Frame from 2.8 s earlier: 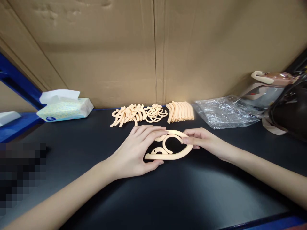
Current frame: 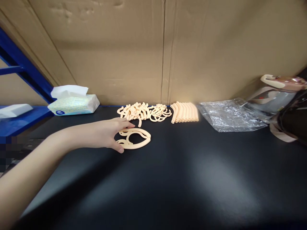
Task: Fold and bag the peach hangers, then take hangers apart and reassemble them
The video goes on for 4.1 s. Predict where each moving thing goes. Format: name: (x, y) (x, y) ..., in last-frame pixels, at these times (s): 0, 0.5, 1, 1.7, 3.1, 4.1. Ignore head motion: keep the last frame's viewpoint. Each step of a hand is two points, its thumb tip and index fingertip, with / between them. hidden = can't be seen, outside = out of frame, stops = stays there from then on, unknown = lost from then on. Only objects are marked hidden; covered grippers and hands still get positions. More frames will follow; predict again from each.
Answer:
short peach hanger end piece: hidden hidden hidden (121, 115) (168, 136) (168, 140)
left hand: (125, 149)/(136, 127) (124, 148)/(135, 129) (128, 144)/(134, 125) (128, 118)/(121, 122) (152, 122)/(145, 128) (150, 107)/(144, 113)

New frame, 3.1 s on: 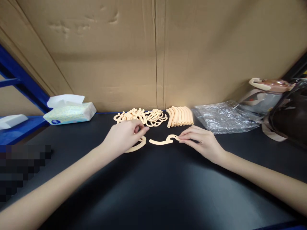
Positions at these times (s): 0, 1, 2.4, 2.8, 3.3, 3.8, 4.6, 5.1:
short peach hanger end piece: hidden (141, 112) (167, 139) stops
peach hanger hook: hidden hidden hidden hidden hidden hidden (152, 122) (159, 128)
left hand: (148, 128)/(142, 134) (146, 114)/(140, 119) (160, 151)/(167, 148) (160, 151)/(167, 148) (159, 148)/(165, 142) (155, 141)/(160, 141) (151, 124)/(150, 126) (159, 128)/(156, 132)

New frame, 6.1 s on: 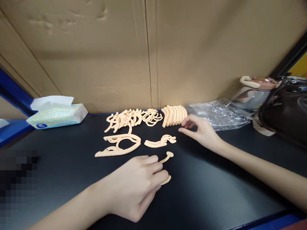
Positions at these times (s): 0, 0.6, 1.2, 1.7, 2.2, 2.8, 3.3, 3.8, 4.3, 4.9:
long peach hanger arm: hidden hidden hidden (186, 109) (176, 142) (196, 158) (202, 180) (191, 158) (188, 150) (187, 156)
long peach hanger arm: hidden hidden hidden (188, 109) (176, 138) (187, 149) stops
left hand: (154, 188)/(159, 191) (154, 185)/(154, 190) (155, 185)/(155, 188) (156, 185)/(155, 188) (160, 188)/(154, 188) (158, 182)/(150, 182) (159, 185)/(151, 182) (157, 180)/(148, 180) stops
right hand: (181, 128)/(184, 128) (181, 110)/(187, 109) (184, 112)/(187, 109) (186, 107)/(189, 105) (183, 142)/(180, 140) (195, 138)/(193, 141) (191, 173)/(204, 170) (193, 161)/(195, 159) (183, 155)/(187, 158) (186, 157)/(188, 157)

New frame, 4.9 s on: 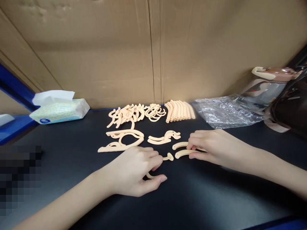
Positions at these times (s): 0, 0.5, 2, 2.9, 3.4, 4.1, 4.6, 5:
peach hanger hook: (161, 160) (161, 161) (157, 159) (168, 160) (175, 154) (185, 127) (184, 125) (182, 134)
long peach hanger arm: (193, 152) (193, 148) (201, 144) (201, 144) (196, 144) (189, 145) (197, 168) (182, 189)
long peach hanger arm: (187, 144) (192, 144) (198, 139) stops
left hand: (162, 176)/(151, 175) (162, 176)/(151, 175) (156, 164)/(144, 164) (162, 152)/(162, 156) (160, 150)/(164, 144) (185, 170)/(190, 151) (172, 158)/(181, 156) (168, 161)/(179, 163)
right hand: (191, 153)/(193, 154) (190, 150)/(187, 147) (180, 165)/(171, 163) (178, 185)/(164, 162) (182, 179)/(175, 160) (185, 141)/(184, 127) (185, 135)/(181, 127) (182, 138)/(178, 131)

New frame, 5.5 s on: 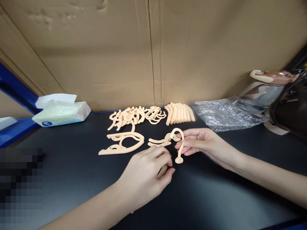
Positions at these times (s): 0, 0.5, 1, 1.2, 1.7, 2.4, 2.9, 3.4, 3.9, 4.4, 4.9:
peach hanger hook: (181, 139) (184, 133) (184, 136) (183, 137) (183, 136) (184, 133) (182, 134) (182, 134) (181, 135) (182, 136) (185, 135)
long peach hanger arm: (163, 171) (165, 164) (164, 159) (164, 158) (163, 156) (164, 155) (162, 155) (164, 154) (164, 156) (164, 157) (164, 158)
left hand: (170, 168)/(172, 170) (165, 166)/(164, 170) (163, 160)/(164, 164) (163, 161)/(165, 160) (166, 157)/(165, 161) (165, 157)/(163, 163) (168, 159)/(164, 165) (171, 158)/(166, 162) (173, 159)/(170, 157) (173, 160)/(170, 160) (173, 161)/(168, 161)
right hand: (182, 141)/(176, 141) (182, 137)/(183, 137) (182, 141)/(179, 138) (181, 143)/(178, 138) (180, 143)/(175, 144) (182, 138)/(180, 141) (181, 139)/(176, 135) (180, 139)/(176, 136) (181, 139)/(178, 139) (180, 140)/(181, 140) (182, 139)/(185, 139)

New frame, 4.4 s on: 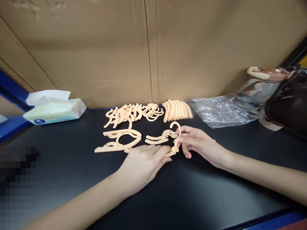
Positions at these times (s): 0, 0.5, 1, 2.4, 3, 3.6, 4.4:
peach hanger hook: (179, 132) (181, 131) (183, 131) (185, 133) (184, 134) (177, 140) (164, 133)
long peach hanger arm: (161, 154) (160, 155) (160, 155) (159, 157) (158, 158) (153, 172) (146, 170)
left hand: (169, 157)/(167, 157) (170, 157)/(165, 158) (167, 156)/(171, 147) (165, 156)/(163, 158) (165, 157)/(165, 151) (175, 158)/(167, 167) (166, 146)/(167, 142)
right hand: (176, 136)/(178, 136) (178, 135)/(181, 135) (180, 136)/(183, 137) (179, 137)/(186, 140) (178, 139)/(184, 141) (173, 147)/(169, 141) (183, 138)/(184, 139)

